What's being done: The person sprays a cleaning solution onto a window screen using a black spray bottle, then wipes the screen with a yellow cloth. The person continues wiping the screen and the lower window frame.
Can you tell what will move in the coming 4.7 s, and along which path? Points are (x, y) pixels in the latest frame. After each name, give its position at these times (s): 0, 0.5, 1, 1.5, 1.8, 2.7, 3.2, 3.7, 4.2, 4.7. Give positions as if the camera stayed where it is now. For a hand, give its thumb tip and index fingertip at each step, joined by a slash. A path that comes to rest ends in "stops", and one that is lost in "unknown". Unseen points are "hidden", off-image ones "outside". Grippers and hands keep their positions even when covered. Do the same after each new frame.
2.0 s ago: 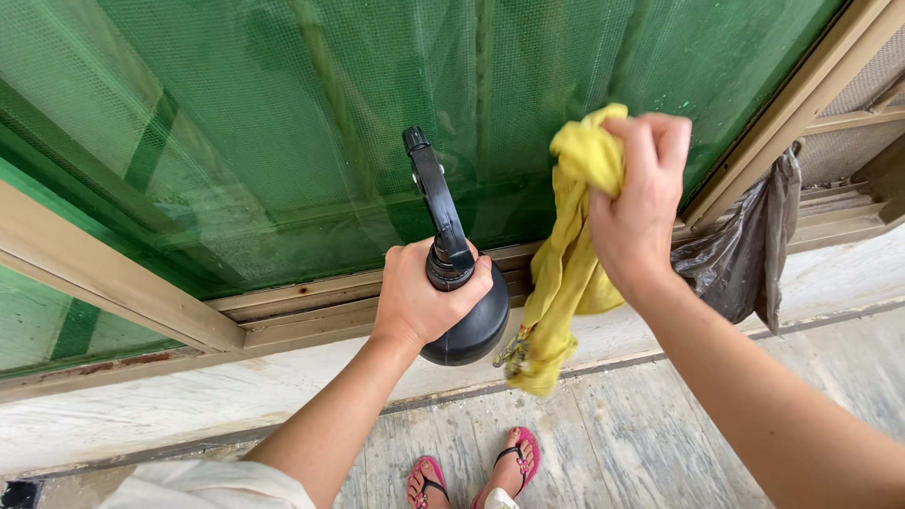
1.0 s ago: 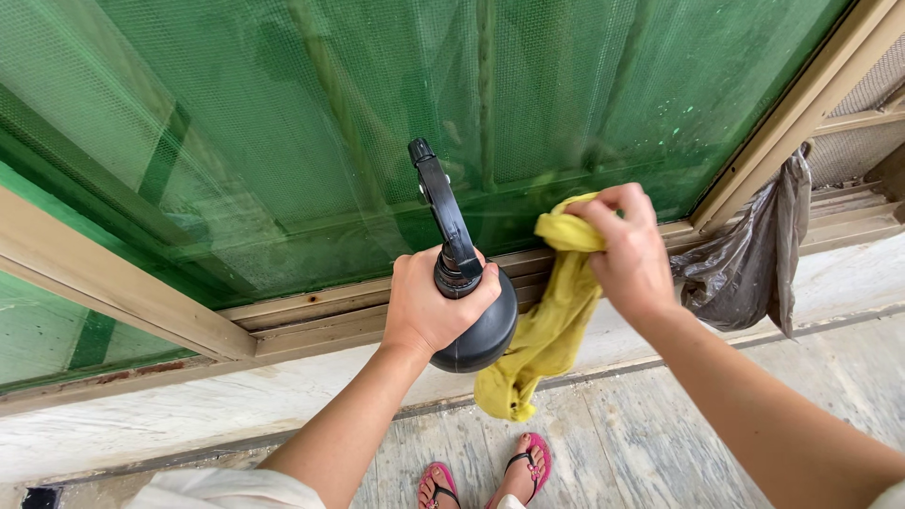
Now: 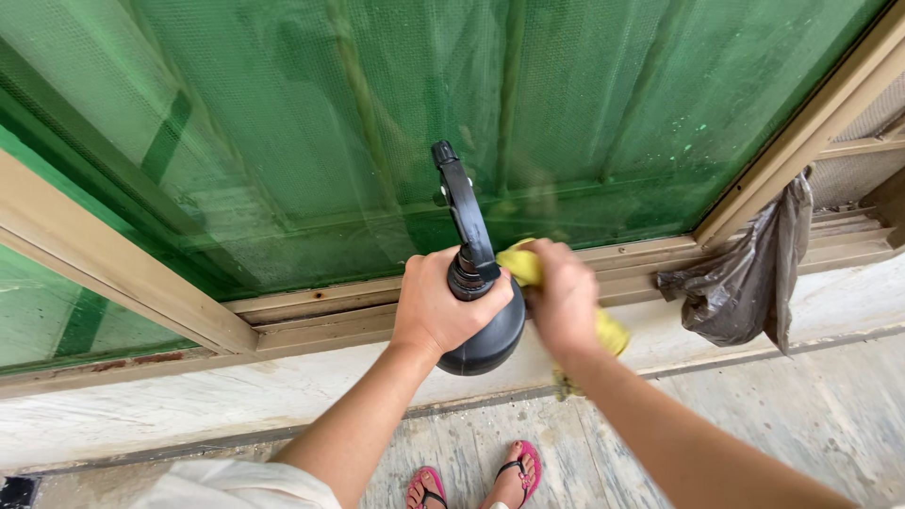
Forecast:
black spray bottle: (474, 281) (476, 282) (472, 286) (474, 287) (474, 286) (453, 294) (301, 312) (277, 315) (276, 320) (270, 332)
yellow cloth: (600, 328) (558, 314) (686, 229) (569, 277) (573, 290) (554, 247) (478, 330) (546, 338) (468, 347) (390, 373)
left hand: (509, 275)/(489, 281) (509, 278)/(492, 284) (509, 280)/(491, 287) (511, 280)/(493, 286) (511, 279)/(493, 285) (489, 286)/(471, 291) (344, 290)/(329, 304) (312, 294)/(304, 309) (309, 298)/(299, 308) (301, 309)/(292, 316)
right hand: (542, 283)/(541, 251) (610, 246)/(631, 223) (759, 131)/(804, 113) (596, 210)/(602, 158) (631, 216)/(638, 171) (583, 164)/(600, 116) (498, 274)/(476, 240) (571, 273)/(575, 241) (459, 295)/(465, 267) (387, 318)/(373, 281)

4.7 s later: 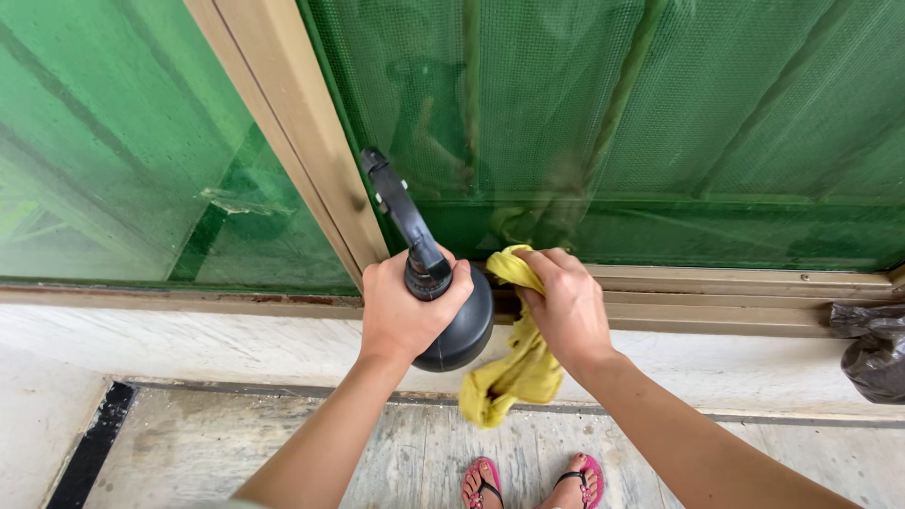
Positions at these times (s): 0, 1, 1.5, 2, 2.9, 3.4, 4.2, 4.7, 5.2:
black spray bottle: (430, 281) (415, 300) (403, 304) (402, 317) (384, 329) (386, 326) (392, 331) (406, 320) (439, 289)
yellow cloth: (523, 346) (494, 350) (525, 303) (493, 338) (396, 232) (455, 331) (453, 285) (468, 362) (553, 340)
left hand: (464, 264)/(450, 270) (451, 287)/(431, 292) (440, 288)/(423, 299) (439, 304)/(420, 312) (418, 315)/(401, 322) (422, 312)/(407, 317) (428, 317)/(411, 323) (442, 309)/(420, 316) (480, 279)/(458, 283)
right hand: (526, 290)/(519, 251) (471, 290)/(439, 251) (565, 236)/(578, 186) (496, 280)/(461, 236) (411, 193)/(364, 143) (461, 285)/(426, 252) (470, 216)/(425, 165) (456, 301)/(427, 262) (598, 305)/(571, 262)

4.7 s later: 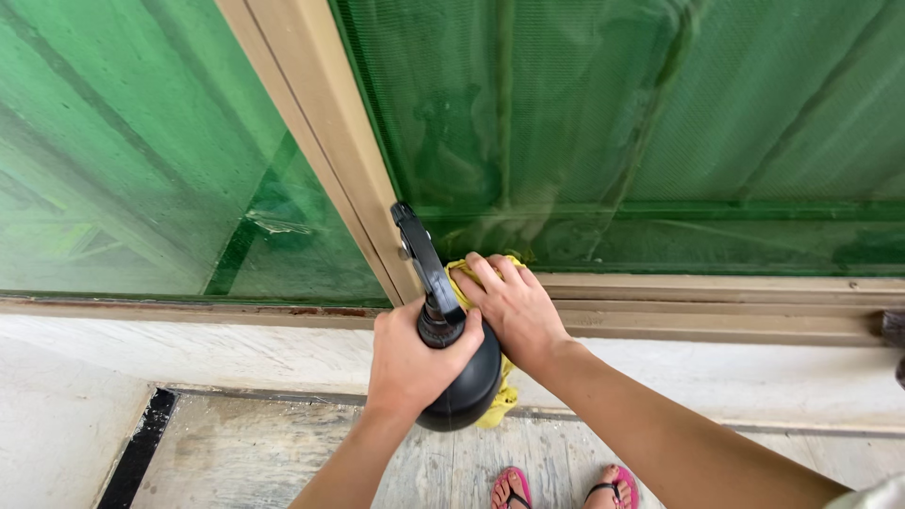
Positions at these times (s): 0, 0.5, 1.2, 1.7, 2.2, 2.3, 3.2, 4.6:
black spray bottle: (441, 328) (475, 297) (512, 279) (505, 293) (497, 286) stops
yellow cloth: (501, 370) (586, 349) (723, 361) (652, 380) (689, 380) (715, 379) (826, 397) (742, 393)
left hand: (476, 317)/(454, 324) (515, 288)/(492, 291) (551, 266)/(531, 275) (548, 283)/(532, 282) (537, 278)/(523, 282) (535, 277)/(522, 281) (538, 276)/(530, 269) (535, 276)/(527, 273)
right hand: (487, 309)/(458, 270) (632, 314)/(603, 270) (756, 344)/(742, 276) (693, 347)/(689, 278) (771, 340)/(740, 281) (799, 342)/(772, 280) (896, 350)/outside (820, 336)/(853, 311)

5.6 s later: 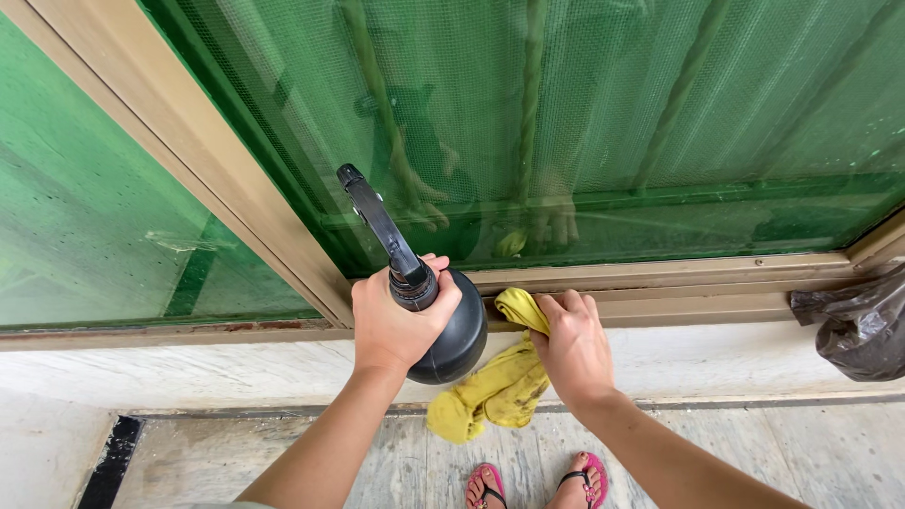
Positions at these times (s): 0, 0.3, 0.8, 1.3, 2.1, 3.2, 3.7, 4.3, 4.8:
black spray bottle: (416, 291) (415, 292) (415, 288) (414, 292) (414, 289) (422, 293) (404, 304) (372, 337) (354, 347)
yellow cloth: (505, 375) (496, 376) (572, 374) (681, 362) (572, 357) (489, 373) (505, 373) (473, 365) (447, 384)
left hand: (449, 274)/(441, 264) (449, 277)/(441, 265) (450, 274)/(443, 268) (449, 277)/(443, 269) (445, 274)/(439, 267) (450, 278)/(440, 269) (435, 293)/(431, 291) (398, 323)/(390, 325) (382, 332)/(373, 332)
right hand: (536, 338)/(536, 303) (508, 334)/(495, 300) (601, 336)/(600, 301) (719, 286)/(742, 288) (655, 295)/(676, 301) (510, 299)/(517, 302) (516, 306)/(524, 293) (476, 306)/(486, 296) (413, 304)/(428, 297)

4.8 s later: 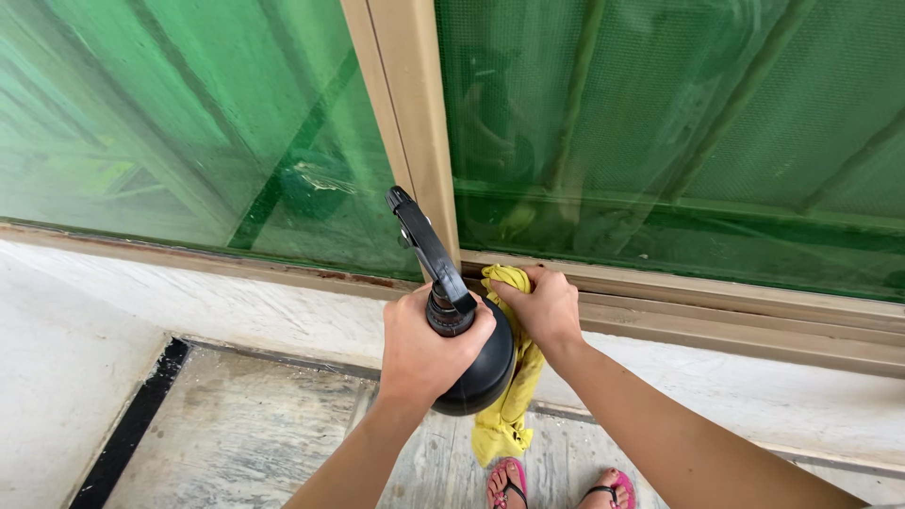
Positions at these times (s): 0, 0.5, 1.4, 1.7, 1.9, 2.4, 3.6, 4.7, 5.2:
black spray bottle: (451, 315) (420, 321) (412, 318) (396, 328) (382, 332) (384, 330) (423, 344) (535, 275) (547, 274)
yellow cloth: (518, 370) (485, 319) (564, 354) (494, 351) (470, 316) (488, 354) (487, 374) (620, 402) (707, 432)
left hand: (484, 305)/(471, 303) (451, 310)/(443, 312) (442, 310)/(435, 313) (426, 316)/(416, 318) (412, 320)/(401, 325) (415, 318)/(407, 319) (454, 339)/(444, 338) (577, 272)/(558, 276) (590, 268)/(577, 270)
right hand: (495, 283)/(508, 279) (502, 276)/(517, 303) (613, 285)/(610, 312) (525, 270)/(530, 296) (497, 262)/(503, 284) (487, 290)/(502, 304) (486, 352)/(479, 297) (650, 391)/(639, 330) (713, 404)/(720, 344)

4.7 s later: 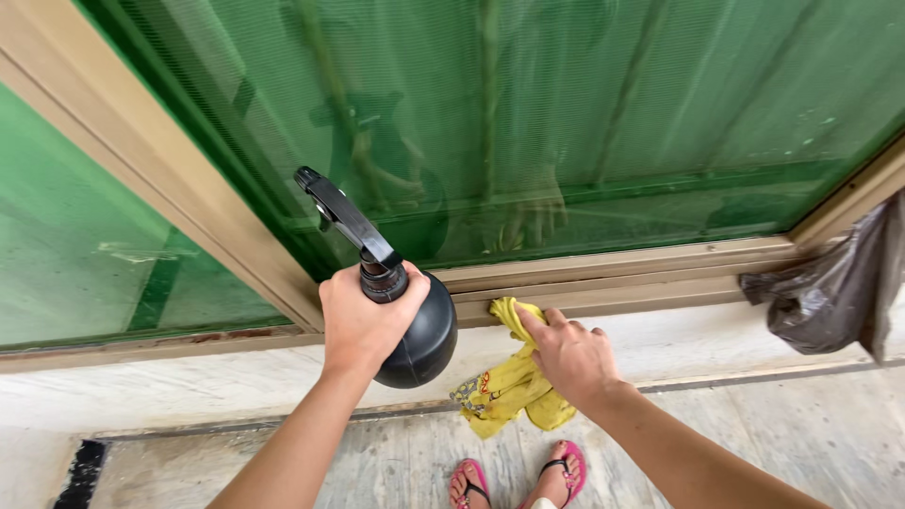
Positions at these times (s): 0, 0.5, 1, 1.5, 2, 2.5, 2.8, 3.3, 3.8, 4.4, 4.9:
black spray bottle: (386, 284) (396, 281) (405, 286) (404, 286) (407, 284) (410, 286) (408, 288) (400, 285) stops
yellow cloth: (516, 375) (592, 381) (635, 369) (559, 377) (600, 318) (580, 323) (510, 343) (579, 319) (677, 257) (599, 305) (738, 242)
left hand: (419, 274)/(410, 280) (430, 267)/(425, 271) (440, 283)/(432, 272) (440, 283)/(431, 261) (444, 281)/(438, 260) (445, 281)/(437, 261) (444, 283)/(438, 264) (437, 282)/(433, 264) stops
right hand: (539, 358)/(520, 307) (592, 356)/(588, 302) (649, 335)/(672, 291) (573, 337)/(589, 306) (644, 254)/(660, 231) (580, 271)/(589, 252) (514, 298)/(503, 264) (638, 253)/(668, 225) (722, 169)/(750, 152) (661, 256)/(696, 221) (841, 143)/(876, 125)

